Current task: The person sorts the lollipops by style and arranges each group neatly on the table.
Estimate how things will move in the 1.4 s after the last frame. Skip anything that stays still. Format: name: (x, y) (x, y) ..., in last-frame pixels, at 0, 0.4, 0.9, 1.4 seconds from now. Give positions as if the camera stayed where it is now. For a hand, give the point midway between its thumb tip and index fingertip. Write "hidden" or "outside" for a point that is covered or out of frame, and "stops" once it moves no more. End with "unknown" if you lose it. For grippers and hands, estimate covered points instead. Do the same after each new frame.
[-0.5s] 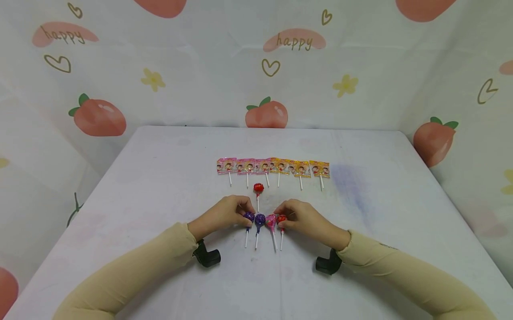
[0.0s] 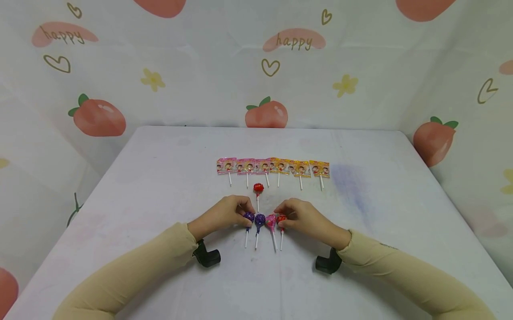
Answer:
right hand: (275, 220) (272, 192) (258, 173) (251, 185)

